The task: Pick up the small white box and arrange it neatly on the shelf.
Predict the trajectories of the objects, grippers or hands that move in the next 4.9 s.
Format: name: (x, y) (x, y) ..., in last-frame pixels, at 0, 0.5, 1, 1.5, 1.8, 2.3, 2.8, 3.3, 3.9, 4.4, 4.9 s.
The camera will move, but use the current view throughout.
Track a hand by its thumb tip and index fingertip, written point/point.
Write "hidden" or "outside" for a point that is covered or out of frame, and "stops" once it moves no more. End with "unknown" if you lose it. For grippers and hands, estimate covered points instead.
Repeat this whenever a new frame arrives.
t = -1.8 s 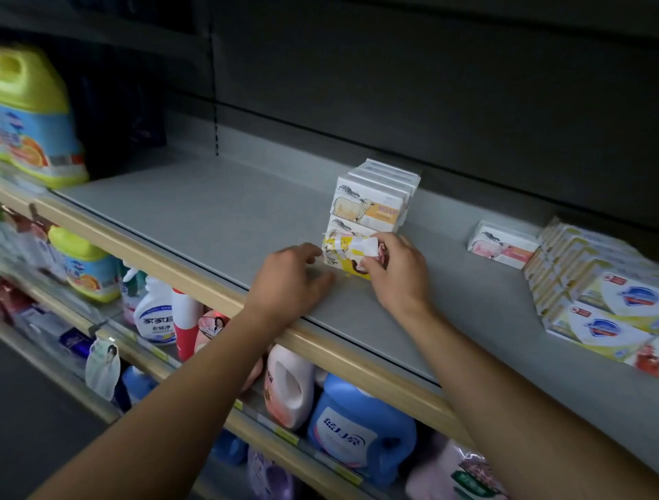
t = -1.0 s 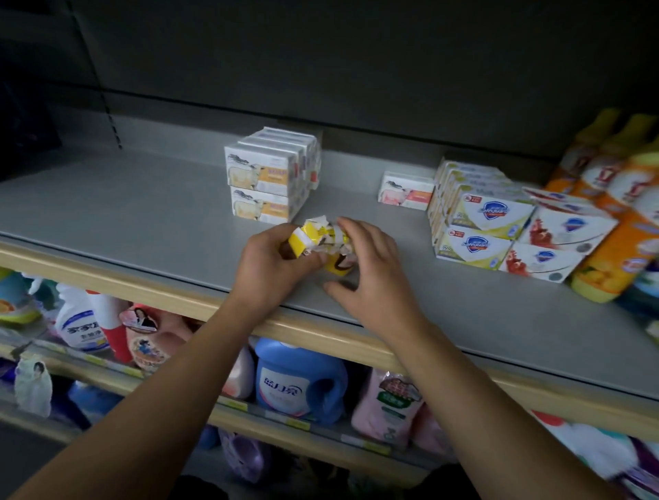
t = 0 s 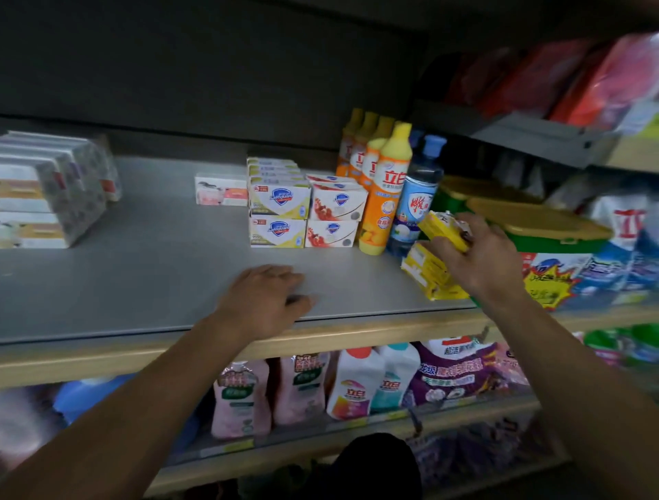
yellow soap packet: (446, 230) (439, 246) (448, 246) hidden hidden hidden hidden hidden hidden hidden hidden
white and orange soap box: (21, 188) (21, 188) (21, 188) (21, 188) (21, 188) (19, 185) (53, 217) (134, 253) (150, 246) (139, 240) (144, 242)
left hand: (313, 298)/(302, 274) (309, 297)/(301, 272) (266, 289)/(270, 273) (8, 211)/outside outside (2, 203)/outside (46, 245)/(15, 204) (103, 237)/(110, 245) (94, 221)/(118, 250) (98, 236)/(113, 244) (98, 245)/(111, 227)
right hand: (434, 238)/(458, 218) (441, 249)/(450, 234) (337, 246)/(348, 220) (148, 279)/(167, 257) (152, 277)/(164, 254) (150, 278)/(164, 257) (157, 281)/(172, 252) (153, 281)/(160, 230) (182, 220)/(178, 252) (161, 269)/(170, 211) (166, 260)/(168, 227)

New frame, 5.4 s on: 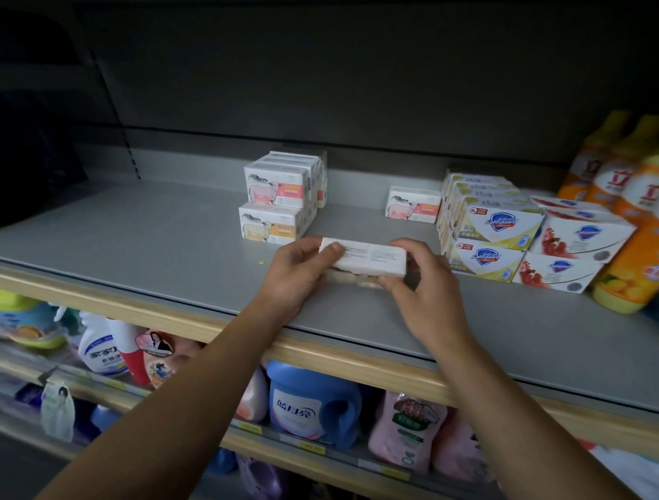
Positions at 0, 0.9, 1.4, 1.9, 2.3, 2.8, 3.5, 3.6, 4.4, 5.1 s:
white and orange soap box: (362, 260) (409, 236) (423, 216) (411, 210) stops
white and orange soap box: (269, 225) (269, 225) (269, 225) (269, 225) (269, 225) (261, 224) (264, 241) (268, 249) (352, 268) (365, 260)
left hand: (340, 247)/(343, 251) (401, 238)/(404, 212) (416, 216)/(420, 194) (397, 239)/(393, 215) (279, 270)/(274, 251) (241, 272)/(234, 271) (240, 271)/(235, 266) (238, 262)/(232, 250) (332, 249)/(341, 254) (324, 238)/(335, 262)
right hand: (380, 279)/(389, 246) (468, 232)/(488, 206) (466, 231)/(487, 204) (463, 234)/(486, 204) (362, 240)/(372, 212) (275, 231)/(282, 203) (279, 239)/(279, 221) (286, 244)/(281, 227) (375, 289)/(383, 245) (403, 248)/(383, 267)

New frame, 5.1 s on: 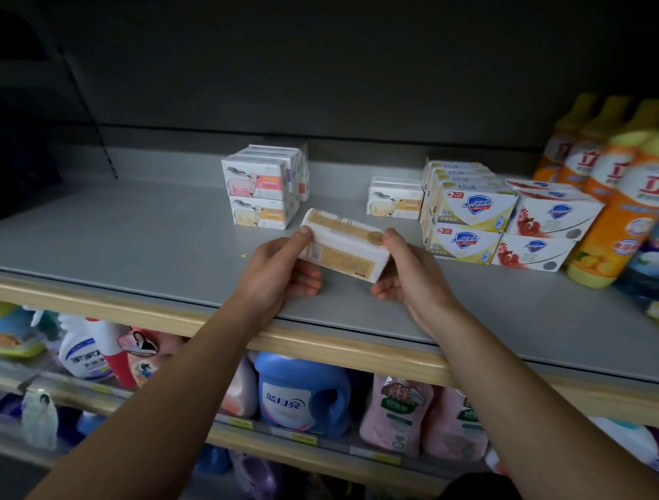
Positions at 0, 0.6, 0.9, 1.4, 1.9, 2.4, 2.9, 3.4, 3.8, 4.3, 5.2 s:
white and orange soap box: (345, 245) (345, 254) (335, 260) (342, 254) (353, 267) (341, 250) (370, 205) (364, 203) (393, 196) stops
white and pink soap box: (253, 177) (253, 177) (253, 177) (253, 177) (253, 177) (253, 177) (253, 177) (253, 177) (253, 177) (257, 176) (324, 214)
left hand: (304, 225)/(316, 250) (316, 248)/(320, 226) (317, 256)/(316, 248) (325, 257)/(324, 242) (333, 263)/(330, 252) (314, 260)/(306, 250) (310, 262)/(304, 254) (311, 262)/(305, 253) (308, 254)/(303, 241) (272, 179)/(233, 154) (299, 195)/(309, 203)
right hand: (382, 232)/(365, 253) (368, 263)/(378, 229) (359, 281)/(366, 249) (363, 269)/(372, 240) (378, 262)/(383, 241) (360, 253)/(353, 223) (396, 207)/(392, 186) (375, 212)/(385, 184) (332, 245)/(340, 234) (332, 242)/(339, 237) (336, 234)/(341, 188)

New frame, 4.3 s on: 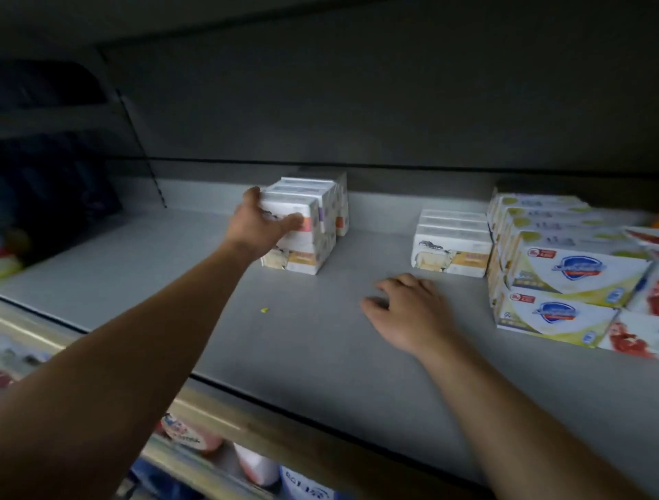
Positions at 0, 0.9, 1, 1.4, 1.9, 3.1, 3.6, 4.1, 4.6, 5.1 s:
white and pink soap box: (286, 214) (357, 265) (354, 256) (378, 262) (358, 270) (386, 288) (406, 262) (414, 262) (418, 263) (456, 266)
left hand: (301, 219)/(262, 191) (329, 243)/(340, 252) (318, 232)/(336, 244) (339, 247)/(330, 276) (327, 237)/(346, 249) (364, 300)/(358, 290) (358, 303)/(346, 302) (357, 303)/(353, 289) (359, 299)/(353, 282) (292, 245)/(257, 234)
right hand: (368, 297)/(378, 287) (373, 291)/(379, 234) (365, 278)/(378, 241) (412, 244)/(383, 278) (386, 283)/(382, 216) (401, 286)/(408, 253) (424, 261)/(435, 231) (441, 263)/(436, 231) (410, 280)/(431, 241) (406, 277)/(423, 242)

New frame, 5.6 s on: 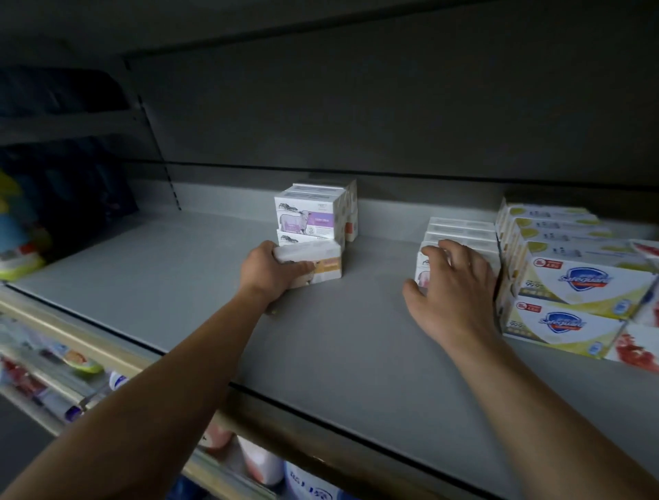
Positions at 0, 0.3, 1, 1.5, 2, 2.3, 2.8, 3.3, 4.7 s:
white and orange soap box: (310, 264) (345, 266) (372, 267) (362, 271) (360, 270) (368, 284) (408, 292) (418, 285) (439, 275)
left hand: (312, 263)/(287, 259) (331, 245)/(321, 251) (333, 243)/(348, 269) (351, 261)/(353, 257) (348, 262)/(344, 254) (362, 270)/(359, 269) (371, 299)/(362, 293) (371, 307)/(364, 291) (342, 217)/(279, 192)
right hand: (412, 282)/(427, 252) (383, 297)/(395, 243) (410, 251)/(385, 292) (381, 289)/(390, 240) (391, 293)/(386, 257) (375, 308)/(374, 265) (433, 291)/(428, 252) (408, 311)/(440, 256) (416, 285)/(430, 262)

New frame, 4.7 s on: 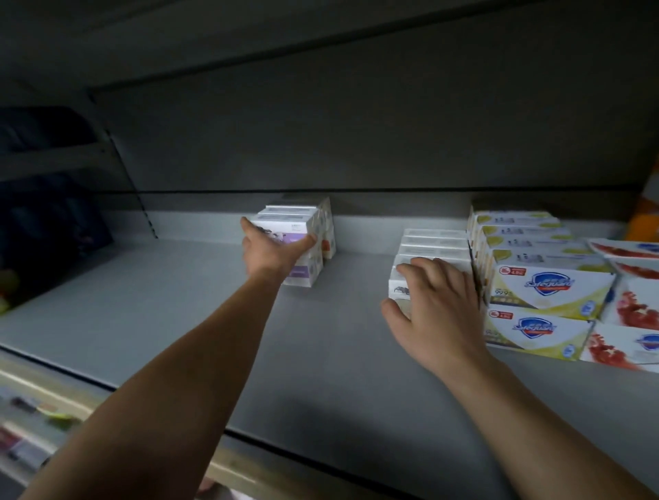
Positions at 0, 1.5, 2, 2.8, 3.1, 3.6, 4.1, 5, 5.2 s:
white and purple soap box: (280, 233) (387, 286) (374, 290) (362, 283) (379, 305) (393, 214) (420, 207) (416, 219) (402, 221)
left hand: (315, 237)/(251, 216) (344, 270)/(341, 299) (344, 272)/(355, 273) (325, 269)/(331, 251) (353, 285)/(355, 279) (357, 280)/(351, 283) (367, 315)/(360, 296) (366, 316)/(362, 292) (363, 312)/(359, 290)
right hand: (390, 301)/(403, 277) (430, 254)/(400, 287) (393, 283)/(396, 250) (389, 313)/(380, 266) (373, 325)/(374, 282) (400, 226)/(401, 189) (423, 206)/(421, 188) (402, 232)/(421, 199) (388, 229)/(400, 213)

